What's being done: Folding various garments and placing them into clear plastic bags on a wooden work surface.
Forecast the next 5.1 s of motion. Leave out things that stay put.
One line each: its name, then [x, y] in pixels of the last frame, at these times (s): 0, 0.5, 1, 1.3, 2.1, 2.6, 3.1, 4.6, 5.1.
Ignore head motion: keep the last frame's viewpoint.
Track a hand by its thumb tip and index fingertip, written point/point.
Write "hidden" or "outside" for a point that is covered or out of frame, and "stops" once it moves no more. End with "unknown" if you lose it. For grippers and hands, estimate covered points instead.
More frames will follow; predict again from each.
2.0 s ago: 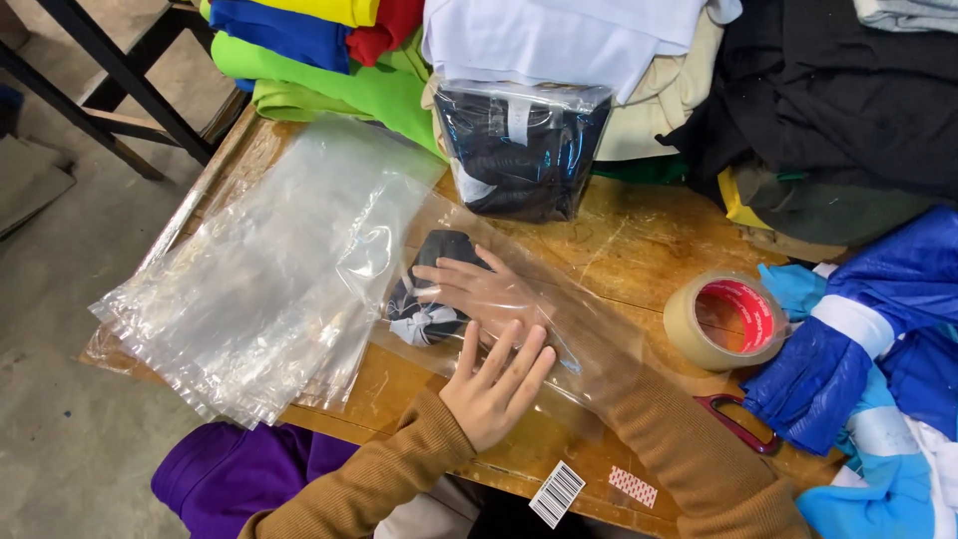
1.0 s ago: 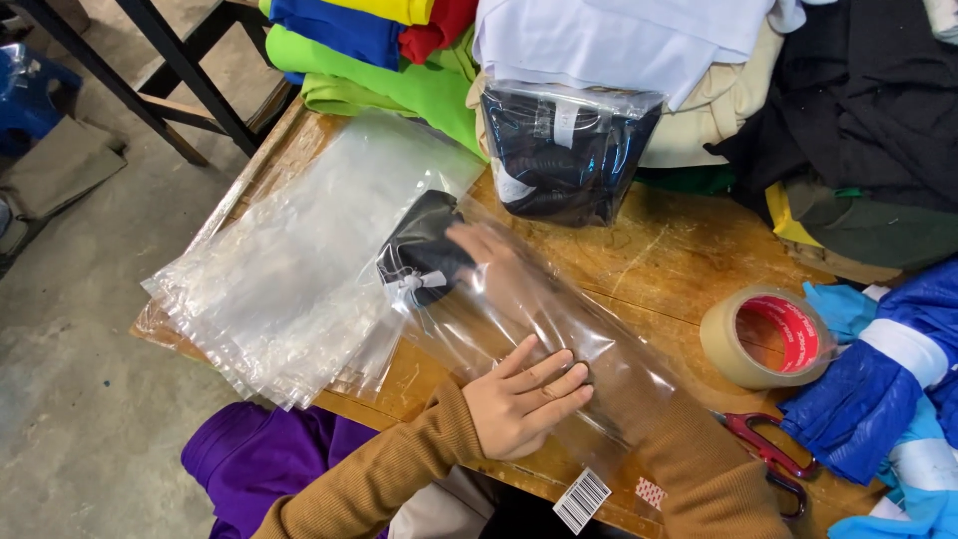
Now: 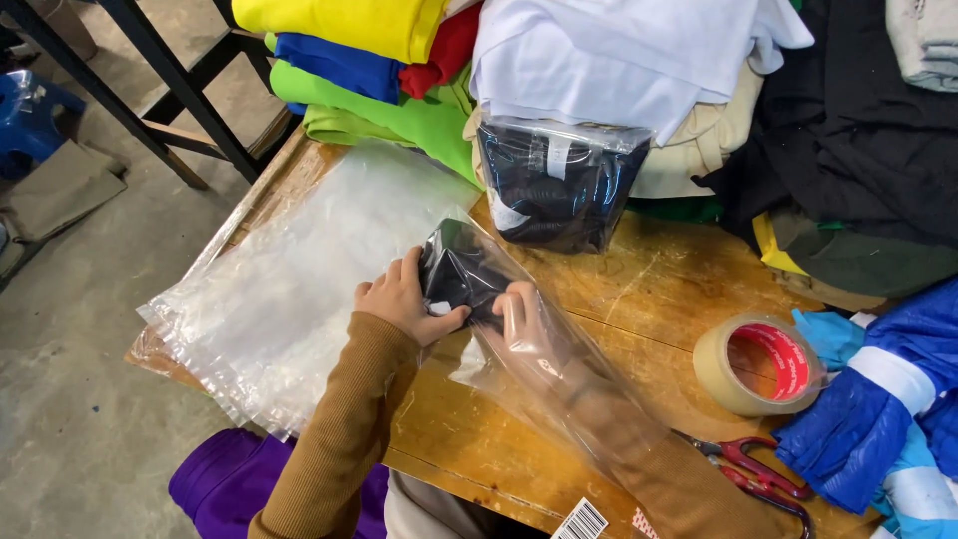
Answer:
black garment bundle with white bow: [463, 274] [486, 279] [476, 276] [471, 279] [467, 280] [468, 279] [468, 280] [462, 276] [465, 284]
single clear plastic bag: [539, 352] [561, 368] [558, 373] [551, 371] [546, 370] [544, 374] [543, 367] [542, 352] [546, 361]
left hand: [470, 314]/[418, 249] [495, 330]/[463, 236] [494, 341]/[510, 272] [498, 353]/[518, 290] [510, 378]/[521, 302] [511, 380]/[518, 304] [511, 375]/[517, 303] [464, 369]/[476, 334] [461, 253]/[415, 247]
right hand: [480, 324]/[500, 312] [498, 346]/[498, 305] [499, 365]/[490, 305] [502, 365]/[506, 321] [527, 336]/[516, 286] [531, 336]/[523, 308] [539, 338]/[535, 310] [526, 318]/[517, 275] [525, 321]/[514, 276]

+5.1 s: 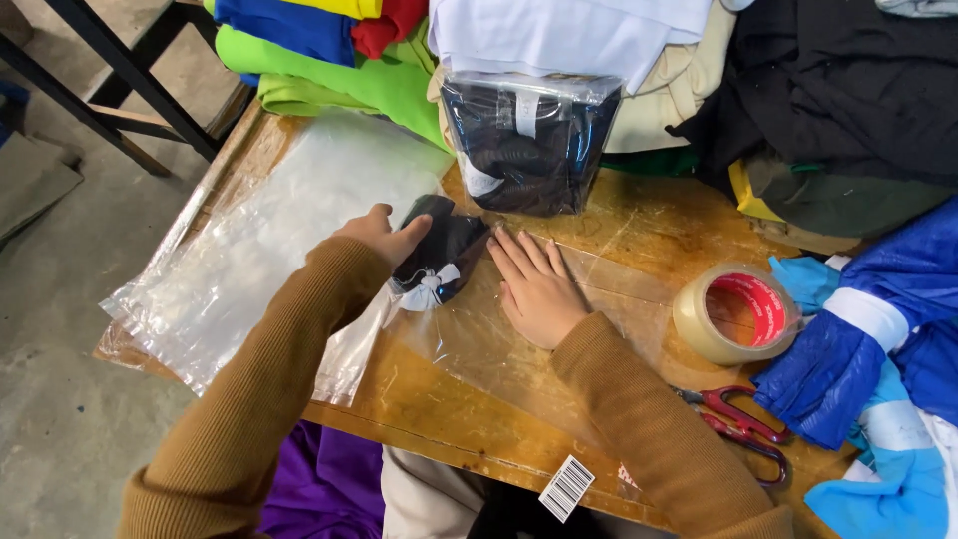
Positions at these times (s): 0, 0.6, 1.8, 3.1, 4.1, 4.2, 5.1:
black garment bundle with white bow: [439, 252] [444, 272] stops
left hand: [430, 219]/[384, 217] [459, 218]/[419, 216] [417, 196]/[421, 210] [357, 309]/[335, 320] [479, 293]/[478, 241] [536, 306]/[527, 251] [540, 338]/[502, 268]
right hand: [504, 286]/[490, 241] [522, 292]/[496, 247] stops

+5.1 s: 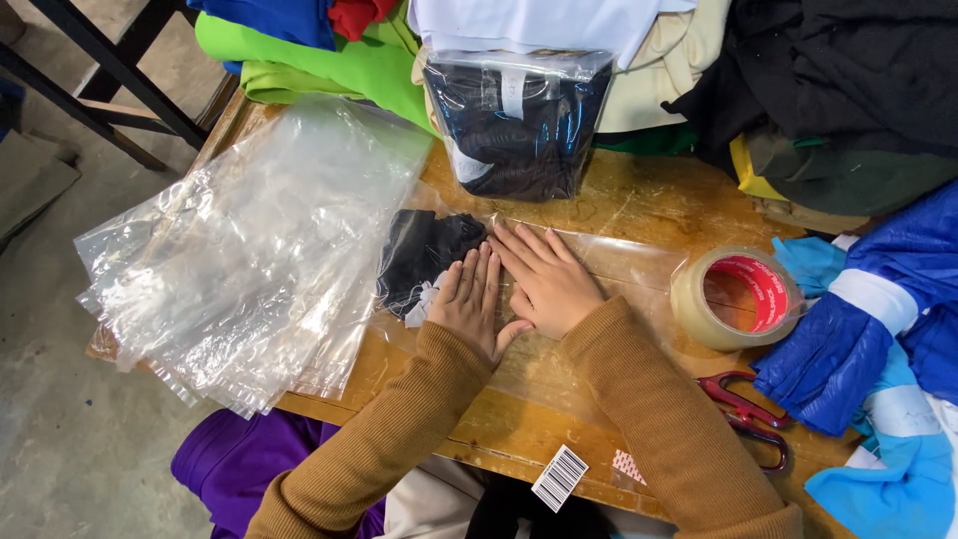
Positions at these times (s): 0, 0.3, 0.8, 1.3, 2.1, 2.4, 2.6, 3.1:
shiny royal blue bundle with white band: [871, 301] [871, 301] [871, 301] [871, 301] [871, 301] [874, 305] [880, 307] [879, 320]
left hand: [533, 331]/[494, 260] [534, 332]/[493, 260] [533, 333]/[494, 262] [531, 334]/[494, 263] [541, 340]/[508, 266] stops
right hand: [515, 292]/[486, 239] [515, 291]/[486, 239] [515, 289]/[486, 240] [516, 289]/[495, 240] outside [898, 290]/[915, 284] [873, 287]/[891, 290] [840, 280]/[887, 266]

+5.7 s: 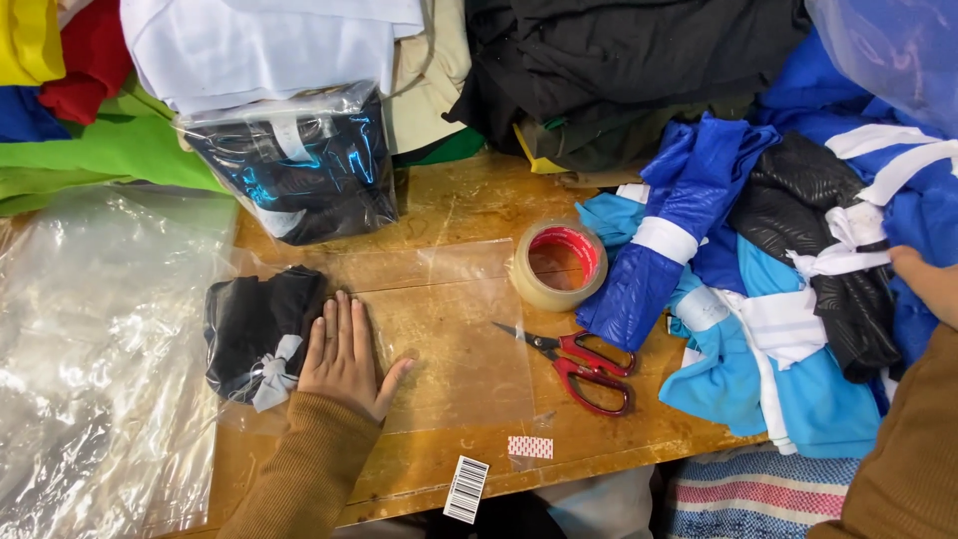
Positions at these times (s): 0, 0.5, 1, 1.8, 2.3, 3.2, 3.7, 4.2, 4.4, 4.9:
large blue bundle with knotted white tie: [921, 195] [921, 195] [921, 195] [921, 195] [921, 195] [896, 198] [883, 221] [838, 237] [809, 243] hidden

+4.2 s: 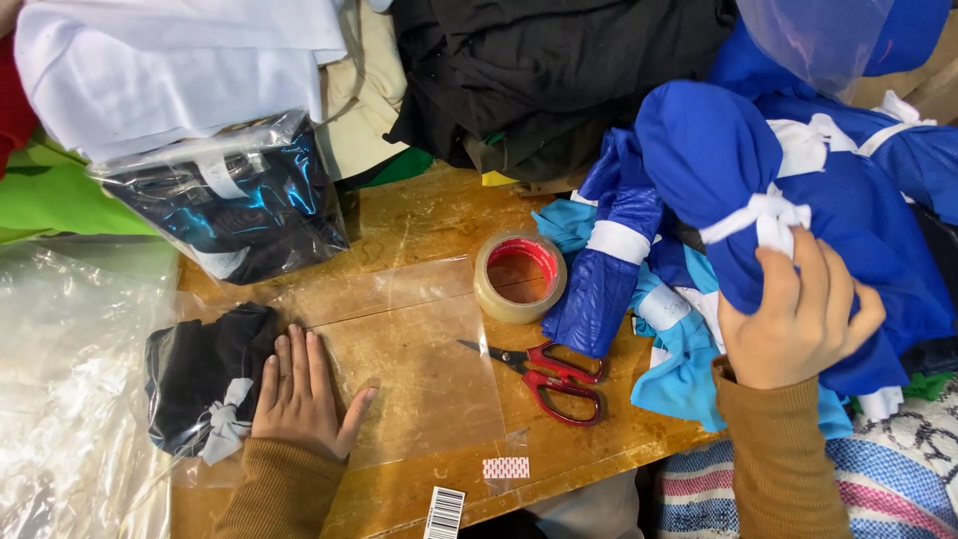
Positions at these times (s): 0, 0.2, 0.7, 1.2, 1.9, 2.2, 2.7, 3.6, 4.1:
large blue bundle with knotted white tie: [763, 232] [736, 241] hidden hidden [864, 152] [864, 152] [864, 152] hidden hidden
light blue garment bundle with white tie: [663, 311] [663, 311] [663, 311] [663, 311] [707, 297] [797, 255] [506, 301] [420, 294] [465, 296]
left hand: [372, 393]/[308, 333] [371, 393]/[307, 334] [371, 395]/[307, 335] [372, 394]/[308, 335] [374, 394]/[310, 335] [373, 395]/[309, 336] [360, 379]/[315, 321] [299, 304]/[286, 243] [332, 338]/[313, 301]
right hand: [758, 256]/[764, 257] [744, 290]/[758, 294] unknown

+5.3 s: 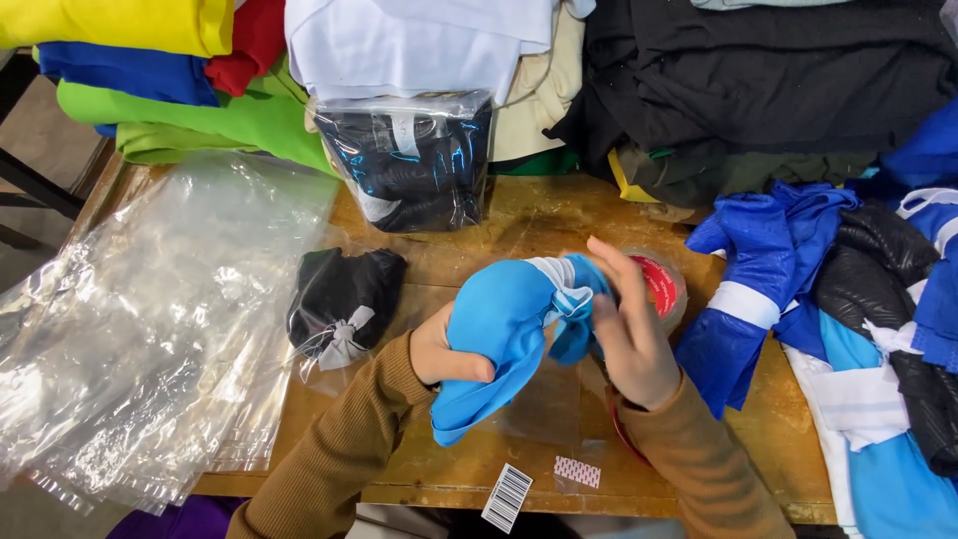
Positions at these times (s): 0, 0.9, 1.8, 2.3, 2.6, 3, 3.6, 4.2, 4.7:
single clear plastic bag: [427, 307] [427, 307] [427, 307] [427, 307] [427, 307] [436, 332] stops
light blue garment bundle with white tie: [516, 322] [533, 340] [505, 325] [527, 313] [607, 280] [632, 280] [637, 279] [639, 283] [599, 301]
left hand: [495, 372]/[517, 327] [542, 393]/[547, 333] [528, 363]/[499, 296] [517, 355]/[523, 306] [529, 342]/[489, 283] [525, 367]/[491, 304] [562, 394]/[530, 353] [554, 384]/[530, 356] [535, 365]/[512, 296]
right hand: [592, 305]/[584, 244] [551, 324]/[572, 310] [506, 375]/[495, 348] [490, 363]/[498, 311] [554, 322]/[564, 286] [603, 316]/[638, 335] [635, 304]/[608, 282] [625, 315]/[602, 286] [572, 343]/[567, 299]

